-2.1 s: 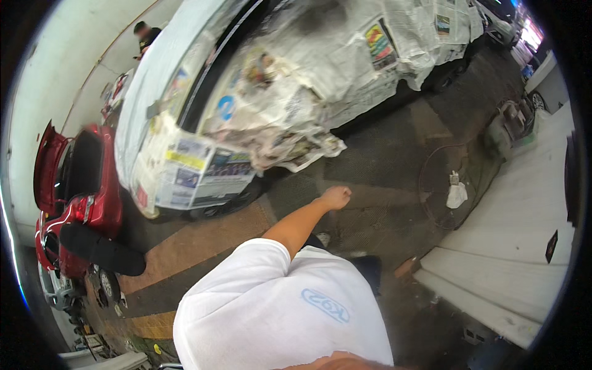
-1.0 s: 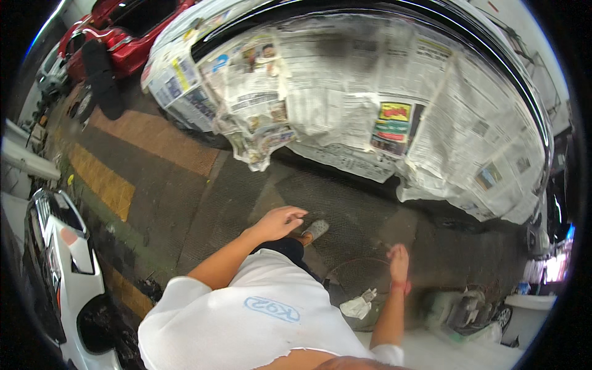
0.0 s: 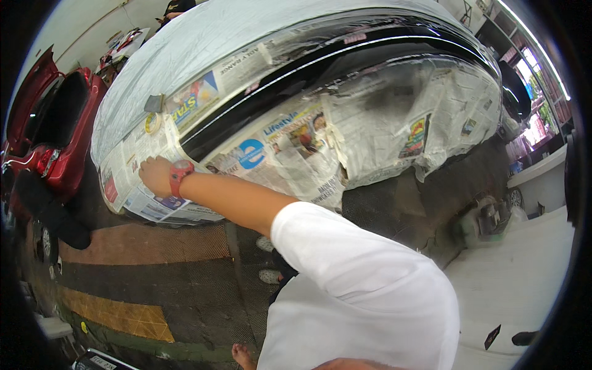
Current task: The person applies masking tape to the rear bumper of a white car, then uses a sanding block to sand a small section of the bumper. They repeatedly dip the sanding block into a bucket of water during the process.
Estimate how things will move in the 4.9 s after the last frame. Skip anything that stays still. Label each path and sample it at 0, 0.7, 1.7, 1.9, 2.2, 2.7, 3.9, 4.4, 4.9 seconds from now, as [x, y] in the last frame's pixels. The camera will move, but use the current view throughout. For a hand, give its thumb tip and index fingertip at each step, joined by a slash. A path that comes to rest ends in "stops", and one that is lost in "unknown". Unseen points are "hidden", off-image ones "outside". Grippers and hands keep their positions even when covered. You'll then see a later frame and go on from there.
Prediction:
masking tape roll: [153, 123] hidden outside outside outside hidden hidden hidden hidden
left hand: [236, 339]/[237, 339] [274, 315]/[276, 313] outside outside outside outside unknown
right hand: [154, 182]/[149, 175] [161, 94]/[159, 91] outside outside outside outside unknown

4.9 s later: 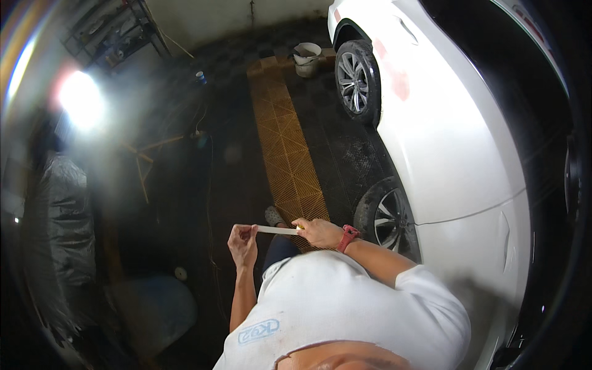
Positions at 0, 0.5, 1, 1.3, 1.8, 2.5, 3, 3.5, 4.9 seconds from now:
masking tape roll: [302, 228] [281, 121] [290, 60] [291, 45] [310, 23] [341, 19] hidden hidden hidden
strip of masking tape: [277, 230] [255, 111] [264, 55] [273, 36] [306, 12] [341, 8] [346, 3] [345, 3] [343, 10]
left hand: [255, 224]/[251, 230] [235, 101]/[231, 104] [246, 49]/[243, 49] [262, 28]/[261, 29] [305, 4]/[304, 4] [343, 1]/outside [347, 2]/[346, 0] [345, 1]/outside [344, 7]/[353, 1]
right hand: [298, 233]/[295, 224] [278, 120]/[280, 116] [285, 59]/[287, 59] [288, 42]/[290, 46] [308, 20]/[311, 24] [341, 17]/[345, 21] stops

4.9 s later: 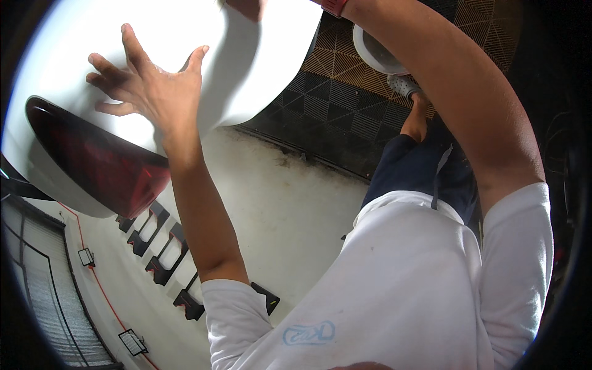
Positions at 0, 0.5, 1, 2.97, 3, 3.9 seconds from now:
strip of masking tape: [215, 18] [226, 1] outside outside outside outside
left hand: [207, 49]/[132, 20] [220, 23]/outside [227, 12]/outside [223, 3]/[119, 1] [221, 3]/outside unknown

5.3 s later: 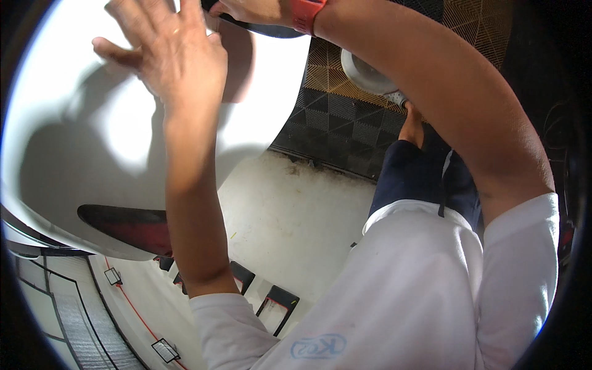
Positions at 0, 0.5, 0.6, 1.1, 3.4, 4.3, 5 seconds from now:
left hand: [188, 29]/outside [184, 12]/outside [183, 12]/outside outside [163, 334]/[152, 344] [349, 259]/[350, 251] [338, 266]/[338, 262]
right hand: [220, 3]/outside [215, 14]/[209, 9] [219, 1]/outside [491, 68]/[492, 59] [450, 207]/[457, 203] [425, 198]/[434, 192] [407, 155]/[414, 149]

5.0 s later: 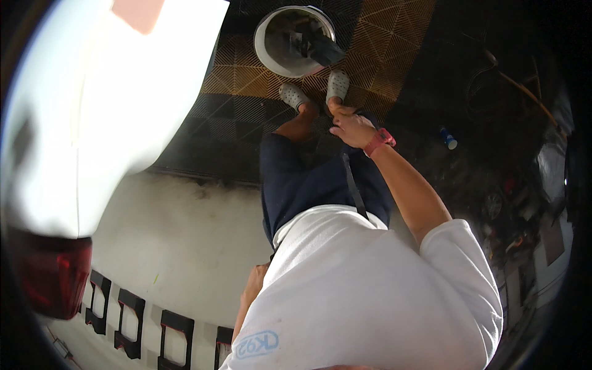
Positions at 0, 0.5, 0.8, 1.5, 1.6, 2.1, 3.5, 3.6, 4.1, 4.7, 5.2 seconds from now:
grey sanding block: hidden hidden hidden hidden hidden hidden [295, 9] [299, 8] [294, 13] [295, 6] [287, 19]
left hand: [280, 277]/[278, 272] [270, 82]/[266, 73] [282, 47]/[280, 45] [278, 49]/[278, 48] [278, 49]/[278, 48] [280, 47]/[280, 47] [276, 46]/[274, 41] [278, 51]/[274, 44] [293, 43]/[281, 29] [262, 42]/[254, 33] [247, 47]/[263, 35]
right hand: [332, 131]/[338, 125] [288, 37]/[292, 35] [286, 34]/[291, 31] [287, 38]/[295, 36] [288, 40]/[295, 37] [291, 26]/[296, 24] [293, 21]/[291, 2] [297, 19]/[294, 3] [293, 24]/[291, 6] [291, 15]/[291, 2] [288, 29]/[284, 13]

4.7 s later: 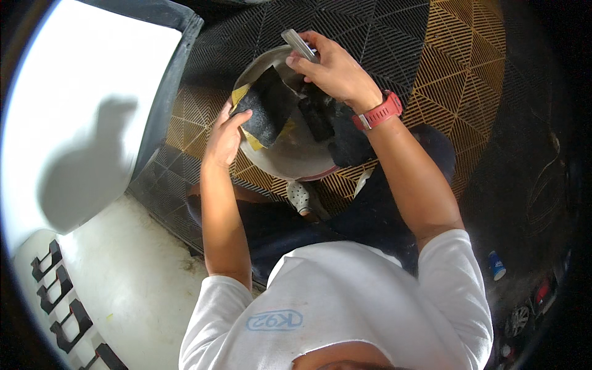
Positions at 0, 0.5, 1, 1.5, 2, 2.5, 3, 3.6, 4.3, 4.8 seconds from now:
grey sanding block: [300, 45] [288, 70] [282, 75] [305, 55] [312, 51] [287, 62] [257, 81] [253, 82] [263, 83] [308, 69]
black and yellow sandpaper: [265, 107] [258, 111] [264, 123] [262, 107] [283, 95] [257, 103] [254, 101] [248, 98] [259, 99] [312, 73]
left hand: [247, 108]/[247, 93] [209, 113]/[242, 95] [233, 119]/[252, 103] [221, 121]/[237, 107] [305, 121]/[260, 79] [239, 104]/[258, 85] [227, 103]/[261, 75] [233, 103]/[255, 76] [240, 96]/[265, 69] [274, 72]/[278, 67]
right hand: [289, 60]/[297, 40] [286, 90]/[285, 59] [291, 92]/[283, 60] [297, 83]/[291, 47] [297, 78]/[291, 43] [279, 79]/[286, 42] [268, 104]/[266, 70] [265, 105]/[262, 70] [281, 80]/[269, 64] [302, 66]/[290, 61]

